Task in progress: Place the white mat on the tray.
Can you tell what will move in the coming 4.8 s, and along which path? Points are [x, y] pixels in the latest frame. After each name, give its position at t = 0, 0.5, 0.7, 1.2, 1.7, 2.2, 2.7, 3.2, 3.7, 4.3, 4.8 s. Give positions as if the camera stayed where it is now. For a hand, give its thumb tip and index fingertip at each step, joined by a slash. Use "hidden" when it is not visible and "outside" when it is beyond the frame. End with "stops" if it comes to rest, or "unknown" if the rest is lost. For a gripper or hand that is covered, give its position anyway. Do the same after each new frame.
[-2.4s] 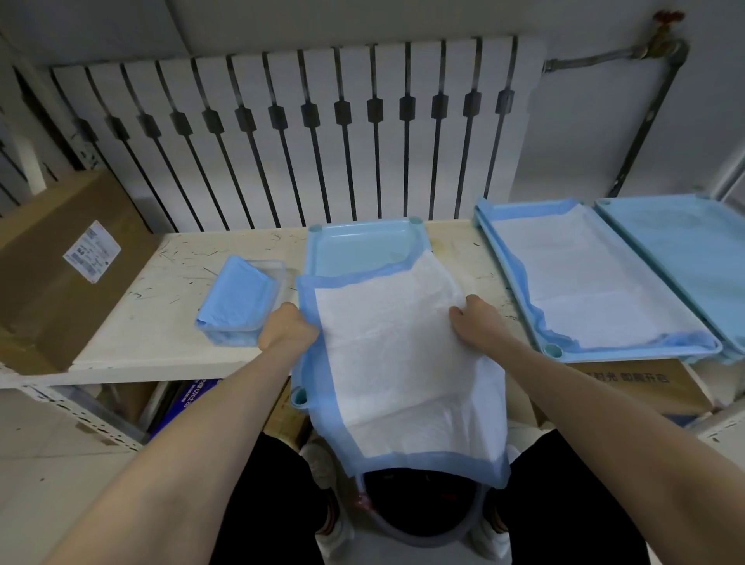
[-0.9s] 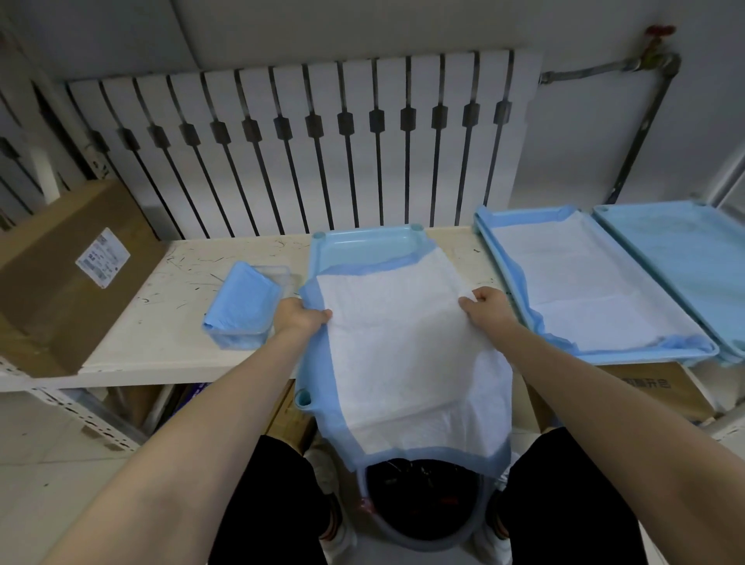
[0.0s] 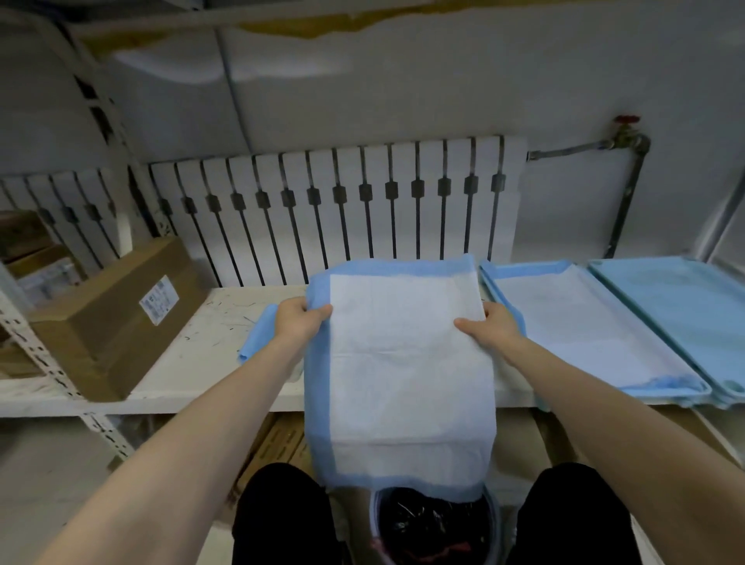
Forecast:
white mat with blue border: [402, 373] [395, 399] [392, 398] [390, 392] [395, 397] [392, 395] [371, 376] [368, 373] [368, 371] [362, 370] [382, 360]
left hand: [329, 306]/[316, 315] [372, 323]/[381, 313] [370, 322]/[377, 312] [354, 283]/[375, 295] [364, 298]/[380, 303] [382, 322]/[381, 317] [337, 294]/[341, 296] [307, 286]/[318, 287] [296, 300]/[307, 297] [297, 293]/[309, 288] [319, 318]/[311, 312]
right hand: [453, 322]/[466, 312] [381, 293]/[381, 284] [381, 291]/[387, 286] [380, 295]/[384, 290] [377, 289]/[384, 287] [381, 293]/[386, 283] [443, 330]/[459, 311] [446, 318]/[449, 324] [451, 276]/[450, 285] [418, 347]/[424, 335] [440, 310]/[437, 306]

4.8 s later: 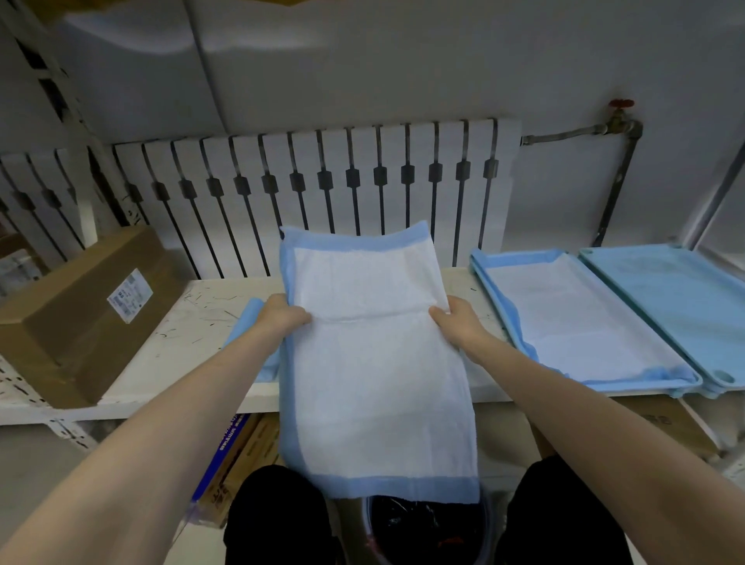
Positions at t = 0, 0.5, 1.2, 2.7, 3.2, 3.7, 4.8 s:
white mat with blue border: [375, 359] [380, 324] [378, 342] [380, 342] [379, 347] [377, 348] [377, 341]
left hand: [308, 315]/[299, 309] [317, 272]/[314, 270] [321, 311]/[314, 298] [305, 393]/[304, 392] [322, 402]/[305, 397] [300, 406]/[298, 401] [305, 382]/[299, 377]
right hand: [435, 305]/[431, 300] [429, 269]/[440, 267] [425, 302]/[423, 284] [457, 378]/[461, 369] [458, 387]/[465, 377] [475, 382]/[474, 384] [463, 378]/[463, 373]

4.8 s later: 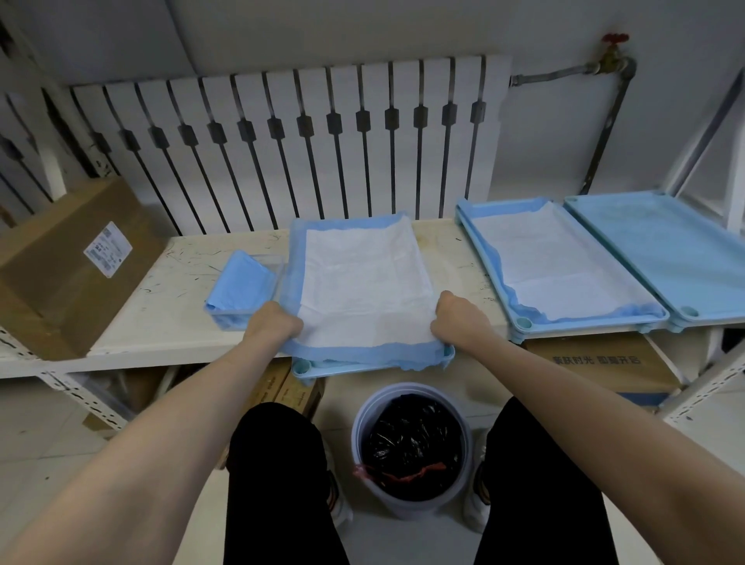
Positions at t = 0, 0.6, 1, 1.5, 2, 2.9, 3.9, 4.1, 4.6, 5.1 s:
white mat with blue border: [361, 287] [359, 286] [361, 297] [363, 305] [362, 315] [359, 302] [363, 291] stops
left hand: [291, 328]/[284, 323] [321, 315]/[327, 310] [340, 278]/[342, 268] [339, 262]/[335, 250] [343, 258]/[339, 243] [316, 293]/[322, 276] [312, 349]/[328, 314] [311, 344]/[327, 311] [307, 348]/[326, 309] [309, 344]/[320, 326]
right hand: [445, 320]/[445, 315] [408, 320]/[409, 326] [382, 282]/[375, 275] [390, 256]/[389, 251] [375, 243]/[388, 234] [352, 275]/[334, 260] [401, 312]/[394, 297] [409, 316]/[401, 312] [412, 347]/[393, 316] [428, 335]/[413, 323]

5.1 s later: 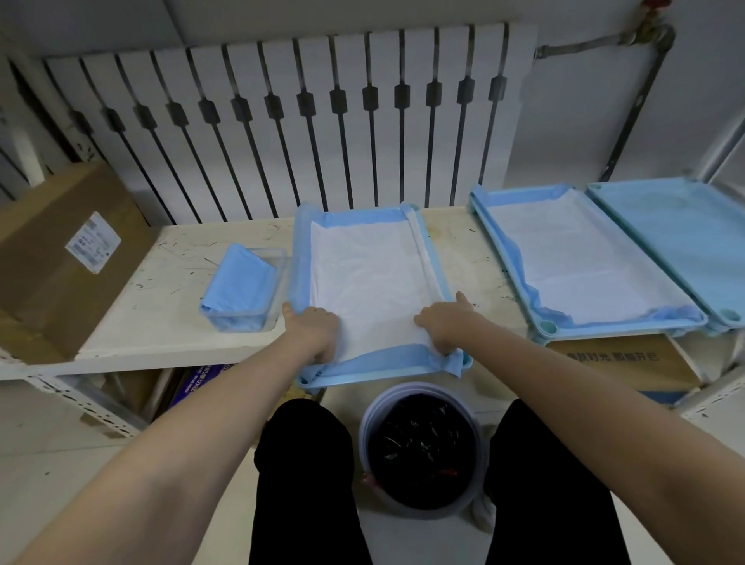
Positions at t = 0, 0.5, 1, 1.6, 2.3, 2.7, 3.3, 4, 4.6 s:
left hand: [314, 350]/[325, 328] [343, 312]/[344, 302] [342, 327]/[347, 284] [352, 295]/[347, 266] [350, 296]/[340, 252] [352, 297]/[338, 257] [334, 330]/[339, 313] [323, 352]/[332, 332] [351, 318]/[355, 300]
right hand: [443, 340]/[425, 325] [384, 312]/[378, 290] [410, 285]/[401, 277] [406, 268]/[410, 259] [366, 240]/[354, 225] [391, 257]/[397, 241] [408, 352]/[400, 312] [439, 338]/[434, 334] [431, 297]/[427, 294]

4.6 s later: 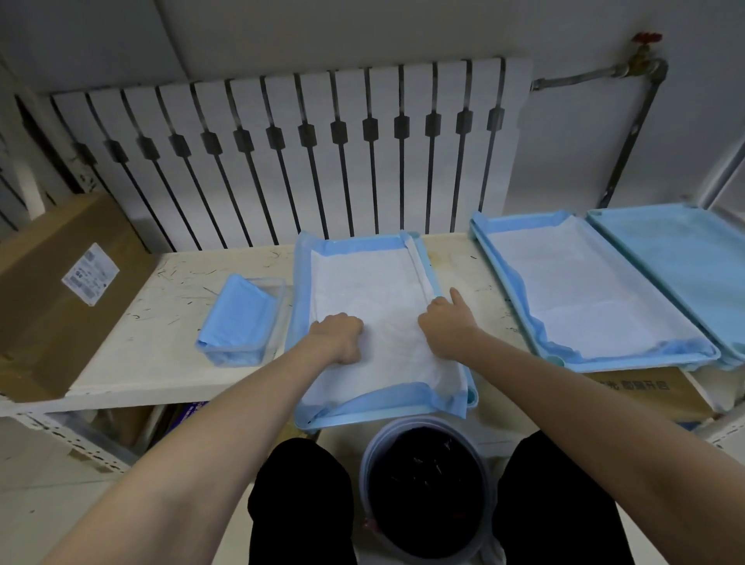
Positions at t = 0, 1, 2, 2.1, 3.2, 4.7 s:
left hand: [353, 349]/[356, 330] [366, 301]/[369, 278] [367, 302]/[367, 275] [366, 300]/[367, 275] [361, 332]/[355, 315] [298, 382]/[338, 331]
right hand: [433, 326]/[429, 323] [407, 257]/[405, 248] [401, 264]/[399, 252] [402, 260]/[401, 247] [421, 317]/[418, 308] [434, 389]/[423, 338]

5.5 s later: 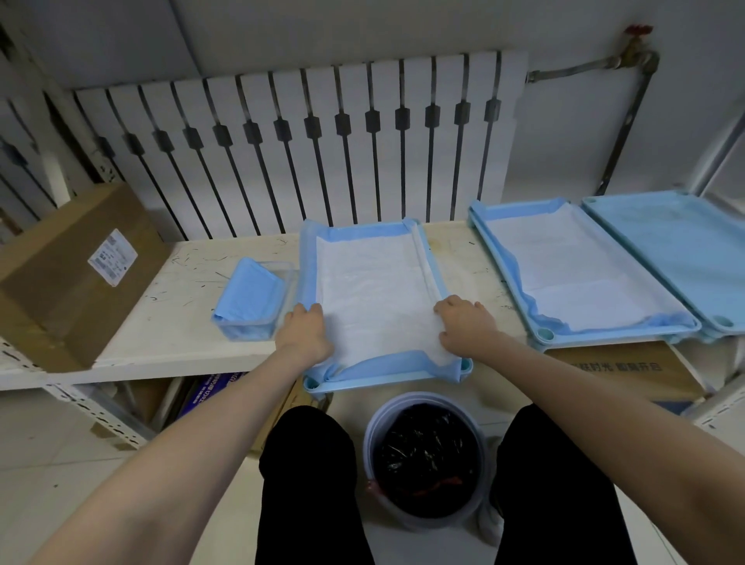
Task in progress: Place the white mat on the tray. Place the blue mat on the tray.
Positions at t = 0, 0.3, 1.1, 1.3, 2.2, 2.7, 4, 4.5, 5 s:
white mat with blue border: [376, 298] [376, 300] [429, 289] [435, 287] [452, 276] [452, 276] [438, 293] [443, 299] [504, 282]
light blue plastic tray: [378, 301] [379, 302] [431, 292] [438, 292] [457, 280] [457, 280] [442, 296] [447, 301] [506, 284]
blue tray lined with a white mat: [574, 269] [574, 269] [574, 269] [574, 269] [572, 271] [576, 271] [589, 271] [589, 271] [657, 267]
empty light blue plastic tray: [682, 259] [682, 259] [682, 259] [682, 259] [691, 269] [689, 257] [365, 198] [353, 233] [368, 248]
left hand: [321, 340]/[317, 318] [315, 353]/[306, 350] [365, 338]/[369, 335] [388, 325]/[373, 315] [537, 305]/[539, 307] [532, 302]/[539, 297] [315, 265]/[319, 255] [298, 294]/[302, 287] [310, 306]/[314, 298]
right hand: [445, 327]/[439, 311] [449, 330]/[466, 334] [520, 300]/[507, 292] [568, 292]/[559, 280] [741, 314]/[725, 334] [744, 294]/[727, 303] [432, 351]/[429, 329] [449, 357]/[450, 349] [517, 351]/[515, 344]

